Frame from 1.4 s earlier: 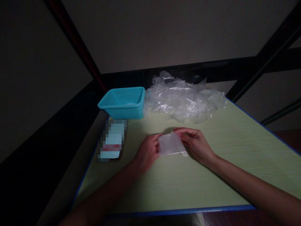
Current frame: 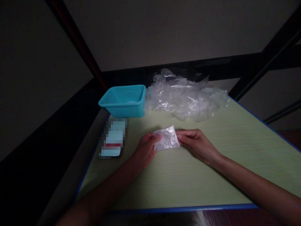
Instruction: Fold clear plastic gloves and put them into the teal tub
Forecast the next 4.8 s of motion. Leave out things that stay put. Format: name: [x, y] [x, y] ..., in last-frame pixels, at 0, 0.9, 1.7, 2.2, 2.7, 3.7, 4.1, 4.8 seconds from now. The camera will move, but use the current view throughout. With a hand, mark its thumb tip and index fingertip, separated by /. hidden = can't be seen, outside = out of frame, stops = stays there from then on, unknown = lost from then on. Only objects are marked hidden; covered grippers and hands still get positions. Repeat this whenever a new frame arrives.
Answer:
folded clear plastic glove: [166, 139] [165, 141] [168, 145] [168, 147] [170, 147] [171, 140] [168, 136] [167, 134]
left hand: [166, 136]/[164, 135] [167, 138]/[162, 137] [171, 142]/[162, 142] [167, 135]/[166, 139] [165, 134]/[165, 143] [170, 140]/[170, 140] [166, 137]/[166, 139] [165, 135]/[164, 137]
right hand: [175, 137]/[170, 135] [174, 142]/[173, 139] [173, 140]/[177, 143] [172, 139]/[179, 145] [174, 139]/[180, 145] [177, 132]/[178, 136] [176, 134]/[173, 137] [177, 132]/[174, 136]

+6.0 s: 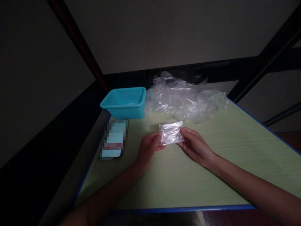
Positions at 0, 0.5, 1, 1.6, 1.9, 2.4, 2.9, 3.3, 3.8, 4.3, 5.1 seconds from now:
folded clear plastic glove: [171, 134] [172, 133] [174, 132] [175, 133] [176, 133] [178, 132] [171, 138] [166, 146] [130, 125] [129, 98] [133, 108]
teal plastic tub: [125, 102] [125, 102] [125, 102] [126, 103] [132, 102] [137, 104] [137, 105] [135, 102] [137, 104] [137, 104] [139, 103]
left hand: [166, 134]/[164, 136] [163, 135]/[160, 137] [148, 123]/[149, 125] [132, 113]/[134, 106] [140, 110]/[142, 107] [136, 105]/[133, 99] [115, 105]/[113, 107] [113, 113]/[111, 110] [115, 116]/[113, 112] [116, 116]/[114, 112] [118, 117]/[116, 112]
right hand: [179, 129]/[176, 129] [180, 128]/[178, 130] [182, 127]/[180, 128] [182, 128]/[181, 129] [184, 127]/[182, 129] [186, 126]/[184, 127] [179, 130]/[178, 133] [173, 137]/[173, 145] [143, 112]/[147, 123] [129, 93]/[133, 100] [133, 114]/[137, 116]

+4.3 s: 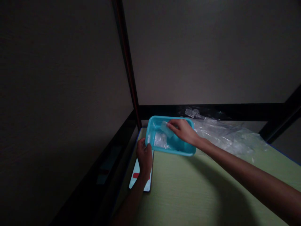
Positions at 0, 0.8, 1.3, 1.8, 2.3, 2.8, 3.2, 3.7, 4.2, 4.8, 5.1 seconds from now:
folded clear plastic glove: [167, 130] [162, 137] [162, 139] [162, 139] [161, 141] [163, 138] [163, 138] hidden hidden hidden hidden
teal plastic tub: [171, 136] [173, 135] [174, 135] [174, 135] [174, 135] [171, 134] [166, 133] [156, 130] [159, 131] stops
clear plastic glove: hidden hidden hidden hidden hidden hidden hidden [219, 140] [266, 183] [223, 204] [228, 210]
left hand: [148, 144]/[147, 139] [151, 144]/[149, 140] [151, 144]/[149, 140] [151, 144]/[150, 140] [152, 144]/[150, 140] [151, 137]/[148, 135] [148, 132]/[145, 131] [138, 130]/[136, 130] [176, 153]/[172, 148] [192, 182]/[198, 179] [218, 218]/[219, 221]
right hand: [165, 125]/[168, 131] [161, 143]/[163, 145] [168, 134]/[163, 135] [173, 143]/[165, 144] [174, 141]/[164, 141] [239, 133]/[235, 134] [238, 144]/[229, 144] [231, 138]/[219, 129] [275, 164]/[256, 153] [220, 179]/[214, 167] [220, 188]/[209, 167]

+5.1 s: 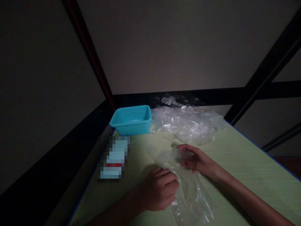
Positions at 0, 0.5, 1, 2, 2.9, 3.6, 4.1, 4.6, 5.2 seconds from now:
clear plastic glove: [184, 181] [178, 181] [177, 176] [171, 184] [175, 185] [173, 178] [174, 180] [171, 176] [176, 184]
left hand: [175, 189]/[176, 191] [187, 211]/[185, 209] [187, 213]/[195, 200] [164, 179]/[164, 173] [171, 173]/[172, 164] outside/[212, 218] outside/[211, 216] outside/[189, 204] [151, 152]/[155, 144]
right hand: [182, 164]/[176, 149] [176, 169]/[168, 161] [182, 156]/[179, 145] [175, 165]/[168, 163] [186, 158]/[172, 152] [192, 159]/[179, 157] [188, 163]/[178, 161] [180, 181]/[169, 175] [183, 173]/[173, 170]

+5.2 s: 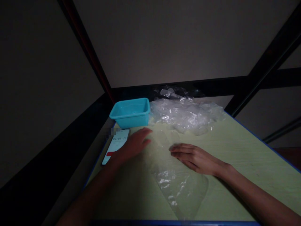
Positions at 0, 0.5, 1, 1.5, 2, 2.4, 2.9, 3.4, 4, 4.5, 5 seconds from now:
clear plastic glove: [172, 170] [172, 170] [171, 170] [171, 170] [171, 170] [170, 170] [169, 167] [165, 192] [169, 160] stops
left hand: [150, 143]/[153, 135] [149, 136]/[148, 138] [149, 136]/[148, 137] [148, 135]/[148, 136] [147, 135]/[149, 135] [149, 135]/[150, 133] [152, 130]/[153, 129] [157, 136]/[165, 153] [146, 137]/[148, 141] [142, 133]/[143, 134] [153, 148]/[157, 151]
right hand: [179, 160]/[169, 158] [179, 159]/[171, 158] [180, 159]/[169, 157] [181, 158]/[171, 157] [181, 158]/[172, 156] [184, 154]/[175, 152] [180, 222]/[165, 207] [187, 183]/[179, 205] [191, 139]/[193, 142] [194, 142]/[195, 144] [180, 146]/[172, 146]

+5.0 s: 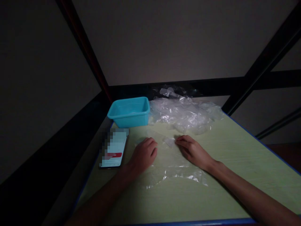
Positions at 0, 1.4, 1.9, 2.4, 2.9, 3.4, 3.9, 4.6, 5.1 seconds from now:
clear plastic glove: [168, 160] [170, 164] [170, 161] [171, 162] stops
left hand: [154, 148]/[157, 151] [170, 141]/[174, 137] [169, 131]/[167, 131] [170, 132]/[168, 132] [168, 132]/[167, 133] [166, 138]/[170, 140] [168, 139]/[174, 137] [180, 159]/[177, 141] [178, 155]/[173, 138]
right hand: [181, 145]/[173, 145] [185, 148]/[178, 148] [172, 159]/[164, 148] [185, 161]/[176, 145] [192, 146]/[188, 137] [191, 149]/[192, 150] [188, 146]/[180, 139] [177, 165]/[175, 141] [184, 160]/[185, 138]

